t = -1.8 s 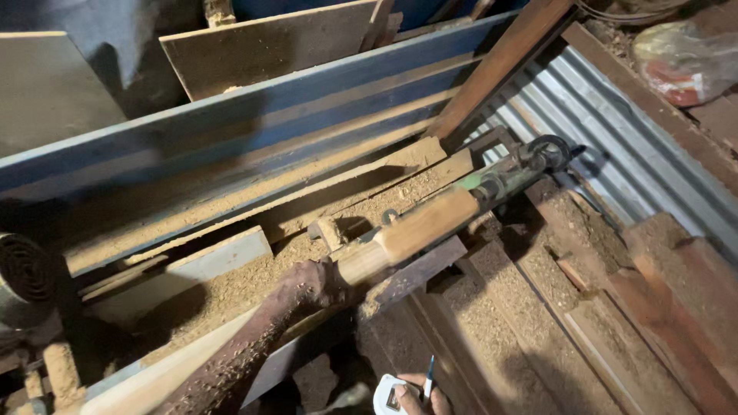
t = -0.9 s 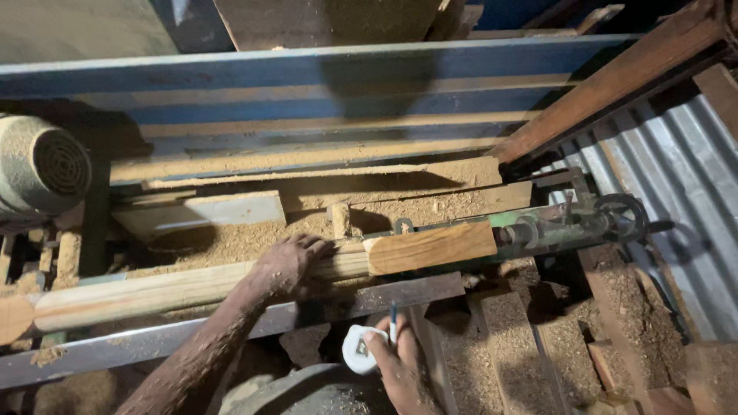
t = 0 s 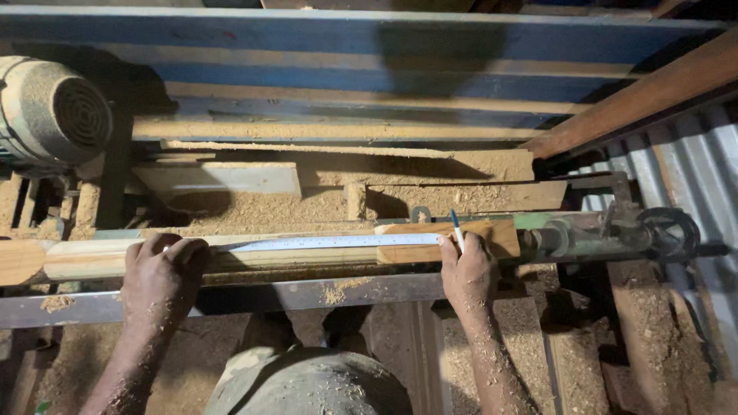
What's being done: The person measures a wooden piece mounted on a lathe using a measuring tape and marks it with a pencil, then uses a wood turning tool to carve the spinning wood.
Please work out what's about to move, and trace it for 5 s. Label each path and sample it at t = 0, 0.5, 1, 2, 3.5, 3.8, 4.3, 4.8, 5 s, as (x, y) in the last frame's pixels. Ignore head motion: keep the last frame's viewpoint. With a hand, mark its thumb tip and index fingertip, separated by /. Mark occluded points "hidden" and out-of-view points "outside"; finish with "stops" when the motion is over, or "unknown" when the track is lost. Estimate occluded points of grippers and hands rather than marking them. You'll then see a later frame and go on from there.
white pencil with blue tip: (458, 232) (460, 237) (460, 239) (405, 257) (397, 264) (384, 265) stops
right hand: (443, 239)/(456, 240) (444, 240)/(455, 240) (446, 242)/(457, 239) (380, 253)/(377, 248) (370, 260)/(373, 255) (356, 260)/(358, 257) stops

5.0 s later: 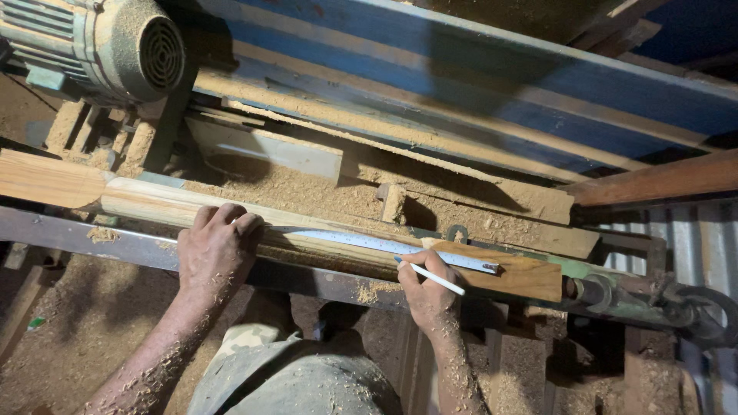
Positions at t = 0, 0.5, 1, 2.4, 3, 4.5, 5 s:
white tape measure: (363, 241) (364, 242) (366, 244) (381, 253) (218, 225) (208, 221) (195, 215)
white pencil with blue tip: (430, 276) (421, 274) (420, 277) (345, 258) (307, 254) (285, 254) (217, 252)
left hand: (243, 239)/(253, 219) (251, 237)/(255, 222) (246, 241)/(254, 222) (239, 240)/(248, 227) (49, 199)/(52, 194) (42, 205)/(55, 194) (34, 203)/(52, 189)
right hand: (403, 265)/(407, 261) (392, 262)/(396, 258) (392, 263)/(397, 260) (326, 236)/(334, 235) (286, 237)/(299, 233) (278, 232)/(286, 228) (195, 235)/(199, 226)

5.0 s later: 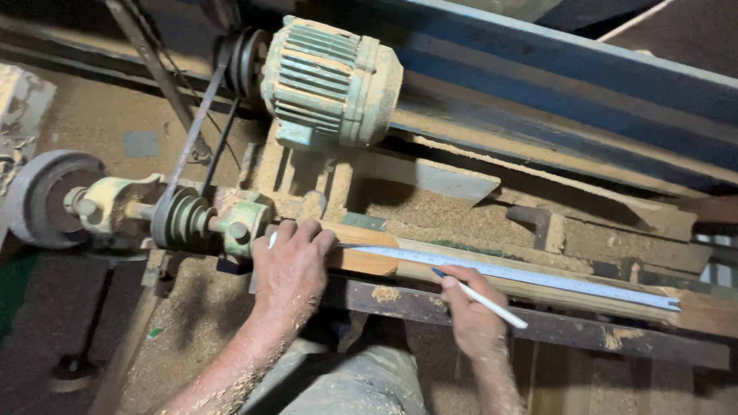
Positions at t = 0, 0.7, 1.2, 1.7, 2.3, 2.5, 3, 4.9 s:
white tape measure: (490, 270) (493, 269) (494, 269) (494, 270) (495, 271) (494, 270) (498, 272) (443, 254)
white pencil with blue tip: (481, 299) (457, 293) (456, 294) (473, 295) (468, 296) (467, 295) (484, 296) (649, 303)
left hand: (314, 254)/(325, 239) (311, 256)/(324, 239) (311, 253)/(323, 240) (309, 255)/(322, 240) (311, 252)/(322, 240) (309, 254)/(323, 240) (310, 255)/(321, 239) (268, 229)/(266, 224)
right hand: (451, 281)/(446, 270) (426, 274)/(430, 268) (426, 275)/(428, 271) (443, 278)/(447, 273) (440, 278)/(442, 273) (440, 278)/(442, 273) (453, 279)/(457, 274) (627, 287)/(631, 277)

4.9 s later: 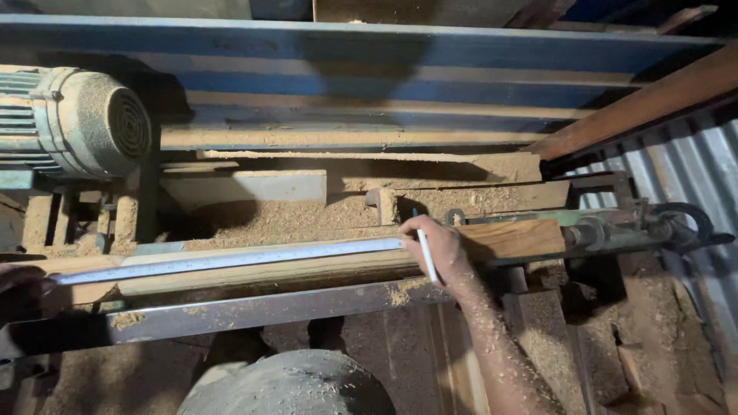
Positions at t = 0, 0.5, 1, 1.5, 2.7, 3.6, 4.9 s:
white tape measure: (225, 259) (230, 259) (229, 261) (237, 259) (257, 258) (235, 260) (231, 257)
white pencil with blue tip: (426, 250) (428, 255) (429, 257) (421, 267) (455, 253) (434, 261) (423, 261)
left hand: (35, 286)/(37, 282) (58, 263)/(66, 267) (62, 268)/(68, 277) (46, 289)/(44, 283) (49, 292)/(52, 285) (30, 290)/(39, 279) (28, 290)/(44, 274)
right hand: (403, 241)/(407, 230) (403, 249)/(408, 237) (404, 248)/(408, 239) (407, 252)/(405, 238) (429, 246)/(439, 242) (403, 251)/(414, 245) (395, 248)/(400, 233)

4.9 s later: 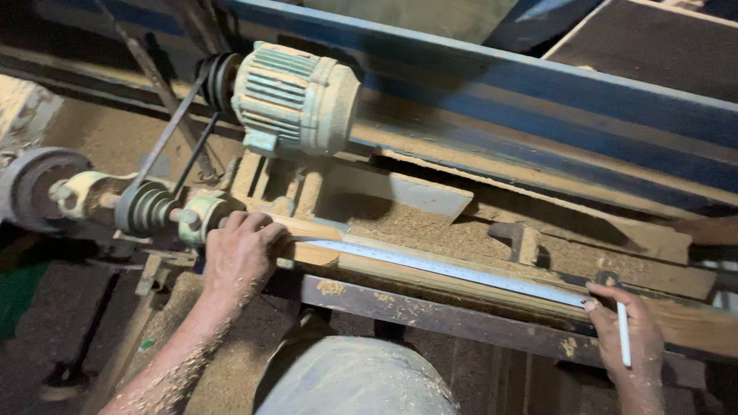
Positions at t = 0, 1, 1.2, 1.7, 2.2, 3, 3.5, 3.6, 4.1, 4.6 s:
white tape measure: (432, 265) (407, 263) (406, 263) (406, 263) (408, 263) (413, 265) (412, 265) (412, 265) (405, 261) (404, 261)
white pencil with blue tip: (624, 330) (518, 313) (518, 314) (517, 313) (520, 312) (521, 312) (521, 314) (520, 314) (509, 302) (504, 303)
left hand: (268, 243)/(280, 231) (275, 246)/(264, 228) stops
right hand: (589, 306)/(595, 291) (488, 296)/(493, 292) (488, 296)/(493, 293) (490, 297)/(494, 293) (492, 294)/(493, 291) (508, 287)/(518, 280) (507, 288)/(518, 280) (507, 288)/(519, 278) (477, 290)/(479, 285) (476, 290)/(477, 287)

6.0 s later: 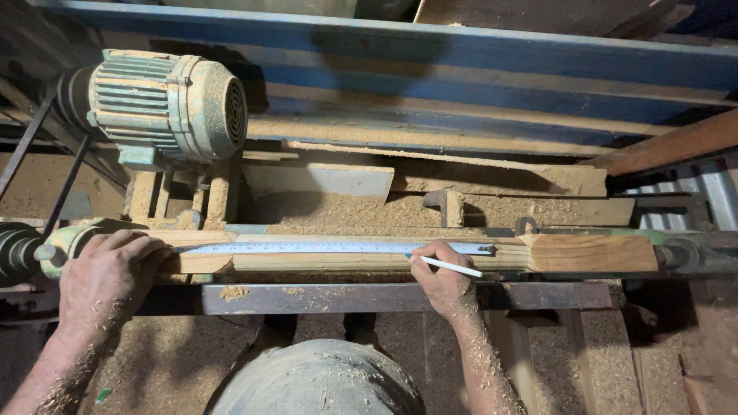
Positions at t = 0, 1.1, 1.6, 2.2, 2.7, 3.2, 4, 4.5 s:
white tape measure: (323, 247) (164, 262) outside hidden hidden hidden hidden hidden
white pencil with blue tip: (445, 265) hidden hidden (492, 339) (403, 310) (401, 298) stops
left hand: (172, 261)/(158, 246) (166, 263)/(164, 258) outside (136, 239)/(138, 218) (236, 224)/(200, 249) (227, 238)/(199, 236) (220, 229)/(192, 231) (219, 234)/(196, 233)
right hand: (415, 260)/(419, 255) (352, 297)/(353, 289) unknown

